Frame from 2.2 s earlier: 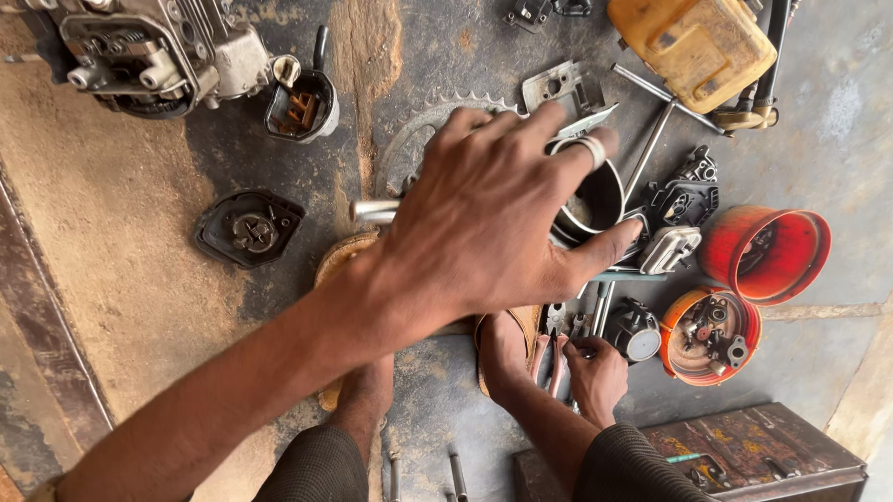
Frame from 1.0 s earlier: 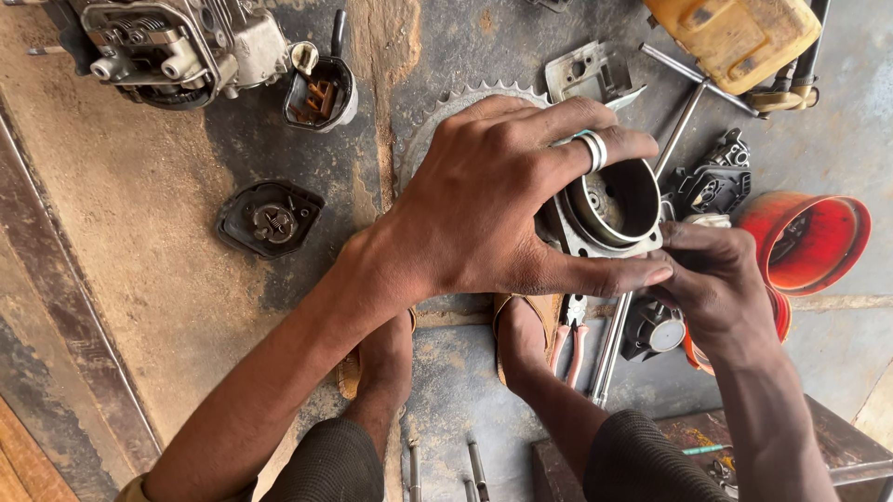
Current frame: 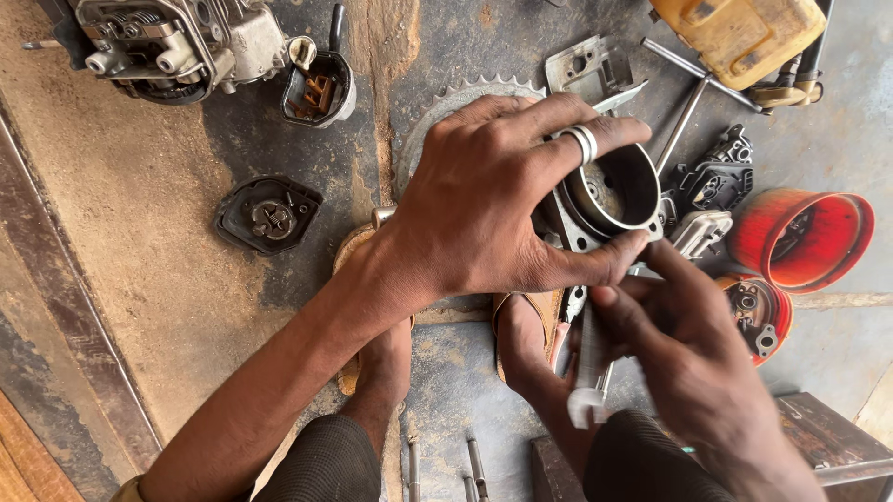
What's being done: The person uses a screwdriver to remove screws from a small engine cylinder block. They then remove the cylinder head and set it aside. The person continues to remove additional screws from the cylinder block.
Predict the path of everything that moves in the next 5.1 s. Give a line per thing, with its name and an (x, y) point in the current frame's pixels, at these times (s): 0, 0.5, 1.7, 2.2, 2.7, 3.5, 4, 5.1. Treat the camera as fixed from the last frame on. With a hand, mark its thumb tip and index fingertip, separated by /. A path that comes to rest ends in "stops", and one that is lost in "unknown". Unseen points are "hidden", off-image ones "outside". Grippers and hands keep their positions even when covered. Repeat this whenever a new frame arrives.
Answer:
open-ended steel wrench: (590, 351) hidden (665, 308) (674, 264) hidden hidden hidden hidden
left hand: (642, 251)/(638, 128) (639, 268)/(637, 129) (632, 266)/(628, 135) (635, 285)/(637, 138) (629, 257)/(629, 126) (629, 269)/(630, 133) (626, 274)/(631, 139) (632, 251)/(595, 160)
right hand: (612, 300)/(600, 273) (652, 264)/(635, 256) (652, 274)/(637, 267) (647, 239)/(636, 238) (625, 249)/(629, 263) (641, 222)/(632, 215) (642, 210)/(627, 187) (630, 242)/(641, 243)

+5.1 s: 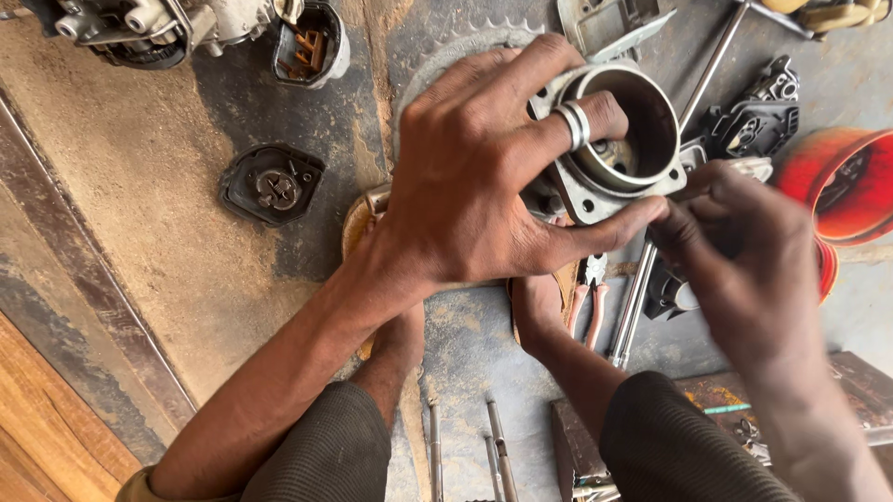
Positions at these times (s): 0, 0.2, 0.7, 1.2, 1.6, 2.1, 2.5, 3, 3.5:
metal cylindrical housing with square flange: (613, 139) (601, 141) (607, 154) (605, 153) (602, 148) (606, 144) (607, 144) (596, 144) (588, 145)
open-ended steel wrench: hidden (656, 245) hidden hidden hidden hidden hidden hidden (629, 266)
left hand: (645, 222)/(602, 117) (635, 216)/(597, 135) (644, 241)/(608, 130) (638, 232)/(605, 129) (629, 227)/(594, 139) (645, 220)/(594, 135) (647, 215)/(596, 133) (625, 213)/(591, 133) (631, 219)/(588, 131)
right hand: (647, 210)/(661, 210) (636, 245)/(641, 246) (655, 183)/(654, 186) (653, 183)/(646, 172) (645, 184)/(642, 171) (651, 184)/(657, 174) (663, 204)/(668, 192) (647, 220)/(653, 226) (625, 236)/(608, 236)

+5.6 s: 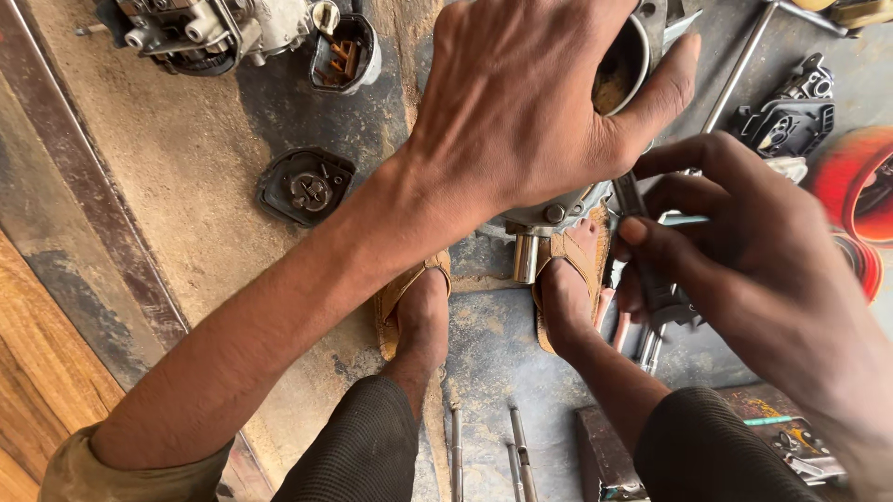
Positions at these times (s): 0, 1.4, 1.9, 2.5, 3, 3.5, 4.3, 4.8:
metal cylindrical housing with square flange: hidden (577, 73) (592, 106) (599, 108) (604, 99) (607, 100) (608, 88) (594, 89)
open-ended steel wrench: (649, 251) (578, 179) (684, 195) (710, 178) (686, 188) (731, 198) (715, 167) (712, 179)
right hand: (639, 231)/(637, 177) (570, 199)/(585, 167) (701, 213)/(687, 188) (724, 180)/(721, 168) (668, 193)/(677, 177) (754, 209)/(740, 190) (693, 177)/(698, 171) (730, 185)/(730, 162)

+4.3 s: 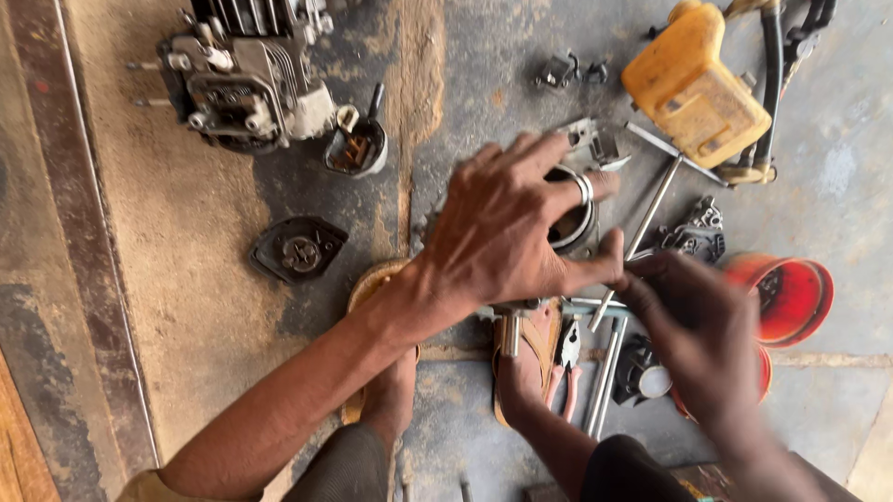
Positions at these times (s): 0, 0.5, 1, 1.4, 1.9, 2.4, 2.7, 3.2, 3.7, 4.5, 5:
metal cylindrical housing with square flange: (558, 216) (549, 217) (551, 219) (559, 224) (558, 217) (556, 212) (549, 216) (560, 212) (540, 221) (528, 185) (536, 186)
open-ended steel wrench: (631, 279) (629, 288) (616, 234) (612, 251) (607, 275) (601, 301) (578, 310) (627, 281) (588, 243) (608, 236) (602, 242)
left hand: (619, 252)/(598, 180) (611, 262)/(592, 184) (607, 275)/(591, 183) (605, 248)/(597, 178) (602, 233)/(591, 172) (590, 222)/(588, 161) (594, 224)/(587, 168) (628, 259)/(590, 173) (569, 251)/(590, 169) (557, 197)/(566, 140) (560, 190)/(573, 140)
right hand: (616, 285)/(620, 280) (642, 294)/(640, 277) (617, 239)/(613, 230) (621, 252)/(617, 239) (616, 269)/(618, 267) (607, 298)/(598, 297) (581, 326)/(579, 301) (641, 289)/(634, 279) (607, 240)/(605, 253) (609, 227)/(611, 243) (606, 232)/(610, 252)

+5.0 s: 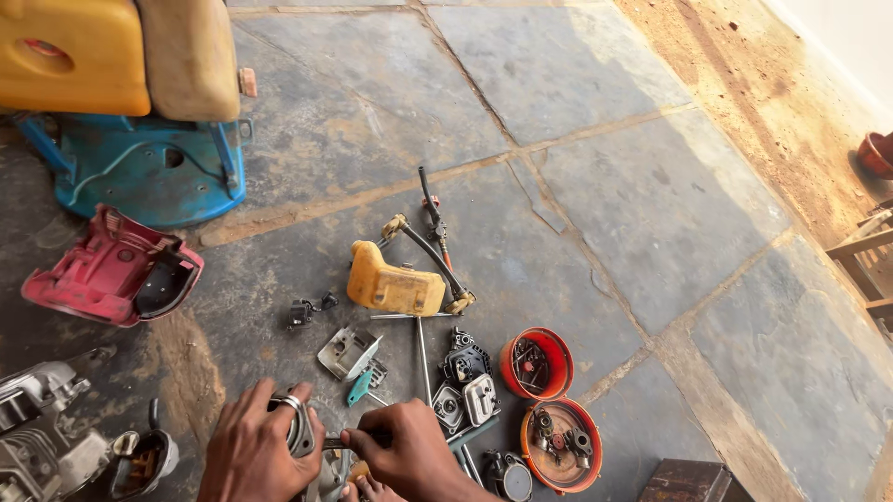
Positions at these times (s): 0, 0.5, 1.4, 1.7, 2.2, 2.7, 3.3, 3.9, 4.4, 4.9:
metal cylindrical housing with square flange: (293, 430) (283, 453) (287, 443) (291, 440) (290, 435) (288, 434) (280, 436) (278, 442) (291, 441) (282, 447)
open-ended steel wrench: (349, 442) (390, 422) (386, 462) outside (416, 462) (391, 472) (406, 469) (382, 481) (362, 491) (384, 480)
left hand: (312, 420)/(305, 379) (319, 447)/(289, 404) (323, 421)/(289, 392) (316, 412)/(280, 392) (320, 416)/(281, 393) (315, 414)/(277, 391) (311, 415)/(270, 393) (304, 449)/(264, 405) (311, 431)/(276, 387) (313, 451)/(258, 400)
right hand: (343, 434)/(363, 443) (391, 429)/(397, 425) (388, 464)/(389, 454) outside (424, 471)/(415, 452) (391, 483)/(394, 479) (411, 476)/(405, 465) (355, 483)/(351, 466) (365, 500)/(351, 488) (391, 487)/(375, 467)

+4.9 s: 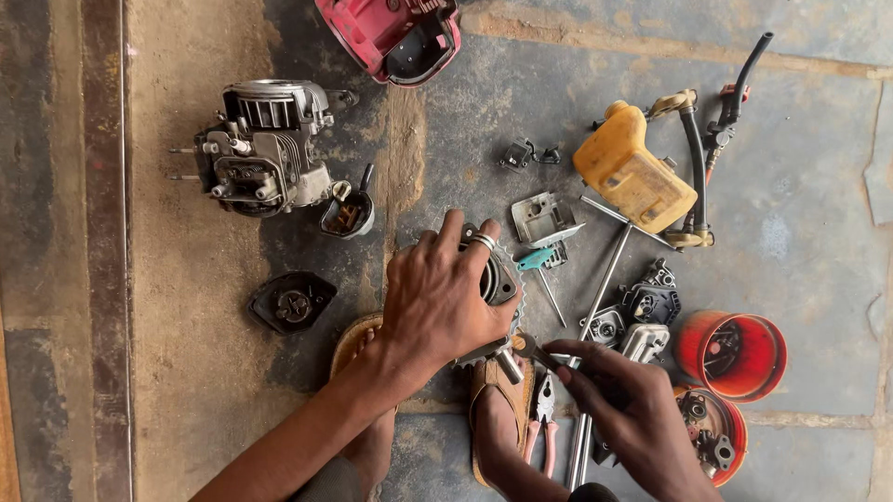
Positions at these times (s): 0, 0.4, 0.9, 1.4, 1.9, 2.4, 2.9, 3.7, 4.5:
metal cylindrical housing with square flange: (488, 279) (489, 281) (493, 282) (494, 277) (495, 273) (482, 285) (484, 308) (490, 305) (485, 314)
open-ended steel wrench: (558, 367) (559, 345) (560, 324) (551, 334) (549, 344) (554, 354) (590, 334) (558, 348) (561, 380)
left hand: (514, 301)/(487, 223) (519, 305)/(492, 230) (523, 308)/(496, 229) (518, 313)/(492, 226) (520, 303)/(498, 218) (515, 319)/(521, 231) (472, 316)/(525, 267) (499, 325)/(509, 250) (512, 355)/(507, 257)
right hand: (564, 379)/(553, 350) (558, 351)/(543, 337) (549, 339)/(532, 324) (533, 348)/(550, 333) (535, 354)/(549, 338) (538, 364)/(548, 346) (589, 348)/(591, 326) (557, 355)/(547, 343) (560, 382)/(564, 378)

